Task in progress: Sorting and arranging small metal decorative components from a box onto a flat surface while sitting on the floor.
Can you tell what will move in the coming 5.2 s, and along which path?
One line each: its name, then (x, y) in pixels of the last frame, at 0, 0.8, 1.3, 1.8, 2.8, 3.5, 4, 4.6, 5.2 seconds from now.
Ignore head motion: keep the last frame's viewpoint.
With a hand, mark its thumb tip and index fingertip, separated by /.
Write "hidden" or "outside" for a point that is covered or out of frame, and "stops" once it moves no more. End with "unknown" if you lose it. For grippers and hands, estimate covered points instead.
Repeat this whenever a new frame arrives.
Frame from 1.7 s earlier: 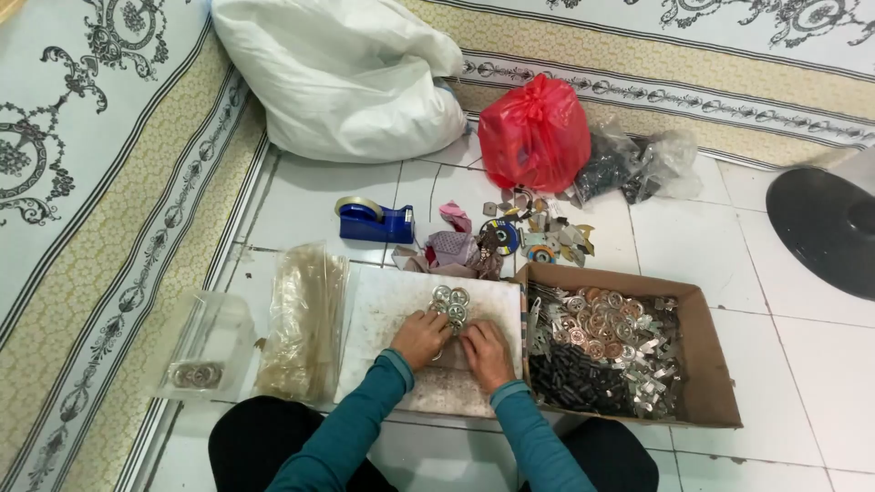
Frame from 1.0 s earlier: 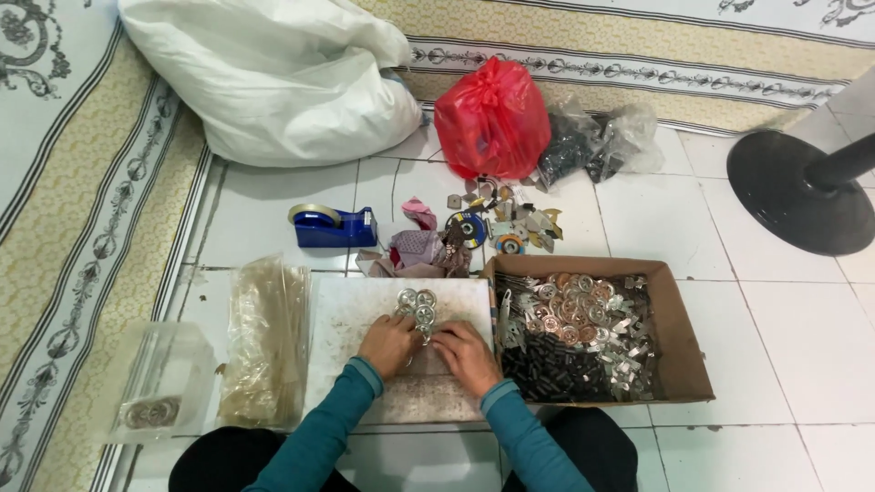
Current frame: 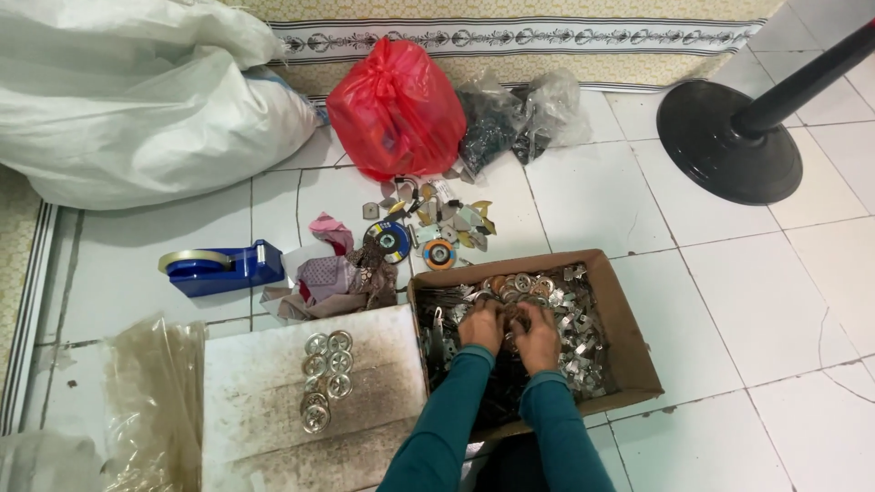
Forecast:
silver ring buckle: (509, 317) (363, 398) (341, 390) (342, 402) stops
silver ring buckle: hidden hidden hidden hidden (532, 324) (354, 404) (351, 400) (347, 410) (347, 410)
left hand: (504, 315)/(496, 308) (363, 400)/(362, 400) (336, 413)/(332, 422) (449, 342)/(445, 339) (528, 320)/(523, 313) (342, 415)/(332, 410) (322, 423)/(320, 419) (128, 490)/(128, 482) outside
right hand: (514, 322)/(520, 305) (379, 389)/(377, 378) (350, 387)/(348, 380) (484, 325)/(487, 319) (536, 321)/(544, 311) (357, 398)/(359, 386) (355, 396)/(361, 388) (165, 467)/(166, 462) (157, 472)/(154, 457)

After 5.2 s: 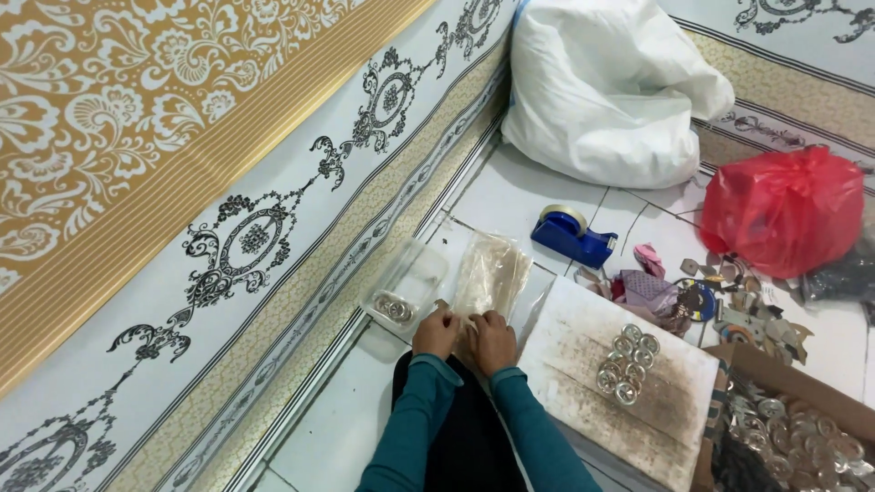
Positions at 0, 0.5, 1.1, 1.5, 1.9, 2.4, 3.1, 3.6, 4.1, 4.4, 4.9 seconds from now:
clear plastic bag: (487, 284) (506, 309) (584, 380) (633, 375) (666, 384) (662, 383) (654, 362) (639, 355) (645, 361) (661, 377) (669, 375)
silver ring buckle: (608, 379) (608, 379) (608, 379) (608, 379) (608, 379) (608, 379) (608, 379) (610, 374) (643, 383) (767, 378) hidden
silver ring buckle: (626, 392) (626, 392) (626, 392) (627, 388) (632, 388) (731, 381) hidden hidden hidden hidden hidden
left hand: (460, 315)/(453, 317) (533, 352)/(517, 339) (582, 397)/(592, 384) (632, 374)/(661, 344) (647, 367)/(678, 336) (658, 353)/(675, 346) (641, 313)/(657, 304) (645, 319)/(635, 316) (638, 327)/(634, 328) (660, 326)/(654, 325) (662, 318)/(660, 319)
right hand: (469, 328)/(471, 318) (535, 351)/(528, 349) (634, 412)/(636, 395) (625, 395)/(639, 368) (618, 388)/(634, 377) (727, 380)/(753, 380) (667, 363)/(670, 353) (601, 381)/(612, 366) (646, 371)/(653, 364) (770, 376)/(792, 372) (698, 378)/(706, 355)

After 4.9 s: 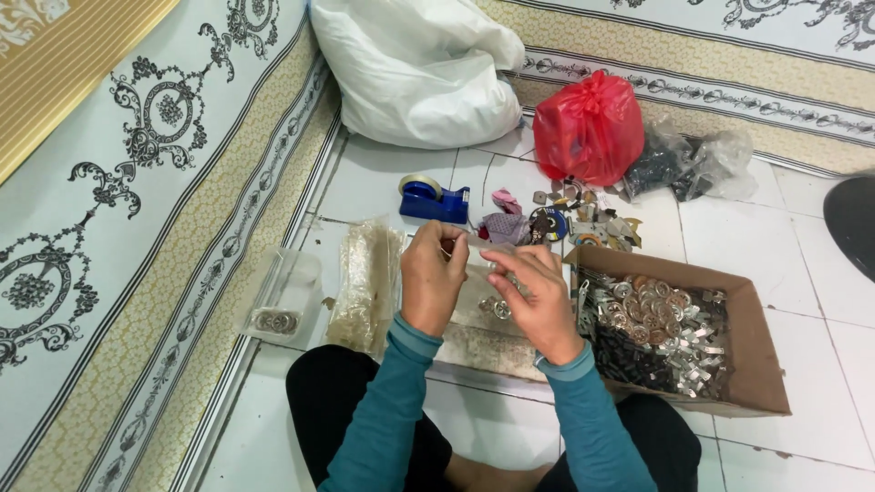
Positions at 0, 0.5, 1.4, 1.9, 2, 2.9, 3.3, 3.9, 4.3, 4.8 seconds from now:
clear plastic bag: (479, 284) (475, 278) (484, 283) (479, 272) (477, 272) (481, 264) (474, 268) (483, 283) (483, 287) (476, 280)
silver ring buckle: (502, 310) (495, 306) (531, 261) hidden hidden hidden hidden hidden hidden hidden
silver ring buckle: (506, 262) (506, 262) (506, 262) (506, 262) (506, 262) (500, 258) (499, 256) (513, 241) (516, 244) hidden
right hand: (488, 276)/(484, 254) (506, 309)/(496, 294) (532, 263)/(545, 254) (535, 252)/(535, 244) (524, 265)/(525, 255) (503, 281)/(507, 272) (495, 283)/(500, 275) (508, 268)/(519, 257) (483, 272)/(491, 259) (517, 276)/(525, 265)

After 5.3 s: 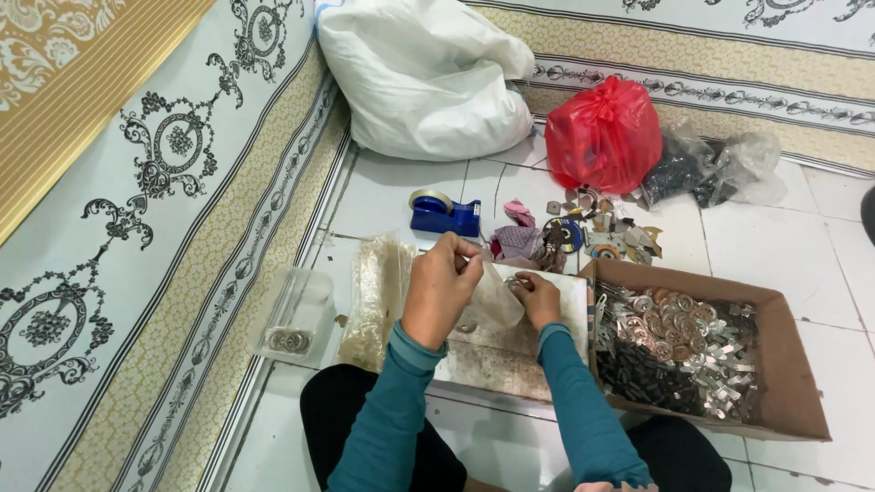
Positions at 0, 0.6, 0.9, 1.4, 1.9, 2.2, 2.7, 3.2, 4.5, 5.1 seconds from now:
clear plastic bag: (492, 297) (496, 298) (489, 303) (484, 304) (487, 293) (493, 289) (493, 277) (490, 304) (543, 268) (497, 358)
left hand: (472, 261)/(473, 258) (478, 264)/(478, 260) (463, 270)/(462, 266) (463, 256)/(462, 254) (465, 273)/(447, 245) (490, 351)/(488, 297) (494, 346)/(487, 304) (493, 346)/(497, 326) (501, 304)/(501, 297) (468, 326)/(499, 321)
right hand: (513, 289)/(517, 279) (510, 286)/(516, 278) (517, 283)/(525, 273) (482, 275)/(495, 262) (494, 269)/(486, 281) (510, 257)/(504, 276) (491, 334)/(494, 308) (496, 345)/(501, 326) (528, 291)/(527, 281) (510, 396)/(484, 367)

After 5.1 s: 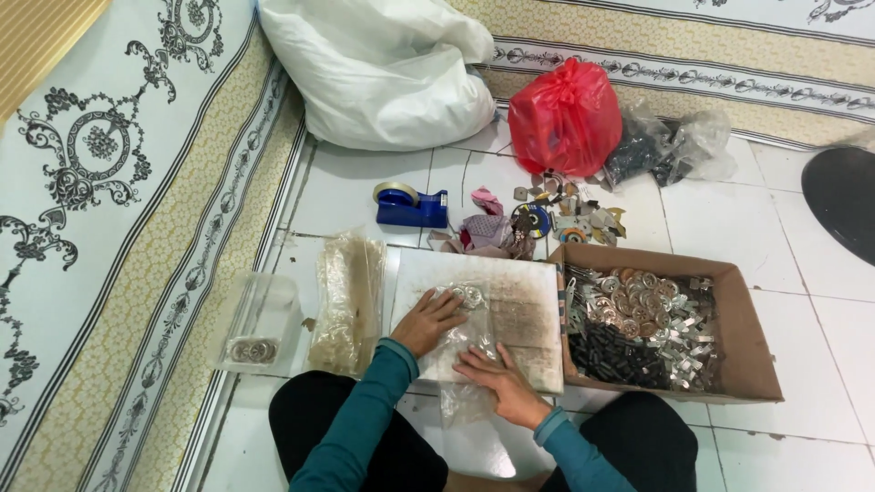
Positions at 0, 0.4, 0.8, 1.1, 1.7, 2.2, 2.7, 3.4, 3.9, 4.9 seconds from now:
clear plastic bag: (466, 353) (466, 354) (462, 352) (465, 351) (470, 350) (469, 354) (473, 352) (467, 353) (467, 337) (465, 326)
left hand: (437, 321)/(467, 315) (417, 305)/(437, 296) (427, 310)/(448, 293) (447, 299)/(452, 279) (454, 309)/(458, 283) (452, 316)/(464, 305) (448, 322)/(466, 298) (445, 396)/(466, 375) (451, 375)/(454, 369) (490, 380)/(476, 344)
right hand: (482, 390)/(453, 364) (517, 338)/(490, 310) (473, 315)/(459, 311) (467, 313)/(468, 287) (484, 308)/(467, 288) (491, 309)/(474, 296) (501, 325)/(478, 298) (506, 406)/(482, 375) (499, 367)/(495, 368) (488, 344)/(500, 325)

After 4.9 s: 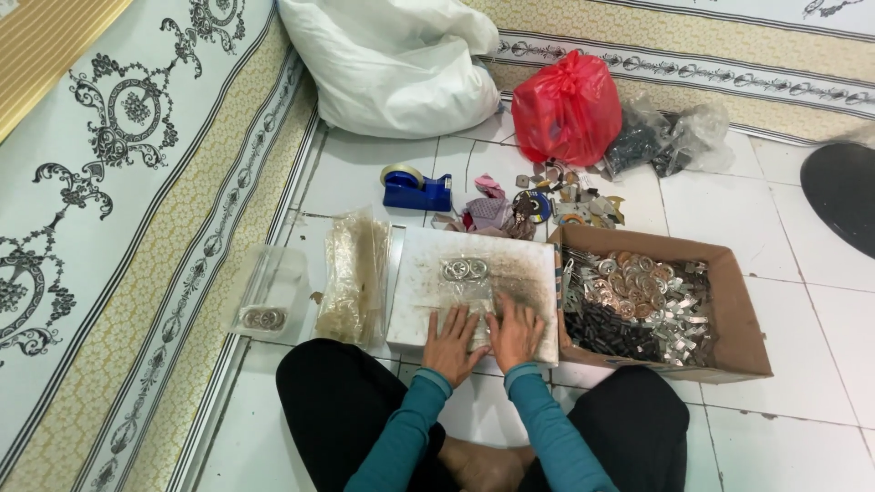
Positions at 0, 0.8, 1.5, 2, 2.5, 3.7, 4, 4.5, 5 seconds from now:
clear plastic bag: (468, 298) (468, 296) (467, 287) (467, 283) (466, 280) (464, 280) (466, 280) (465, 270) (464, 265)
left hand: (490, 348)/(477, 315) (462, 342)/(463, 313) (453, 309)/(445, 305) (447, 293)/(441, 279) (477, 316)/(472, 289) (448, 306)/(457, 297) (452, 304)/(457, 291) (444, 262)/(445, 265) (469, 288)/(466, 264)
right hand: (489, 316)/(500, 297) (490, 336)/(477, 305) (491, 302)/(494, 298) (488, 294)/(496, 283) (490, 294)/(490, 286) (476, 309)/(472, 288) (482, 295)/(476, 289) (484, 259)/(486, 259) (478, 251)/(485, 253)

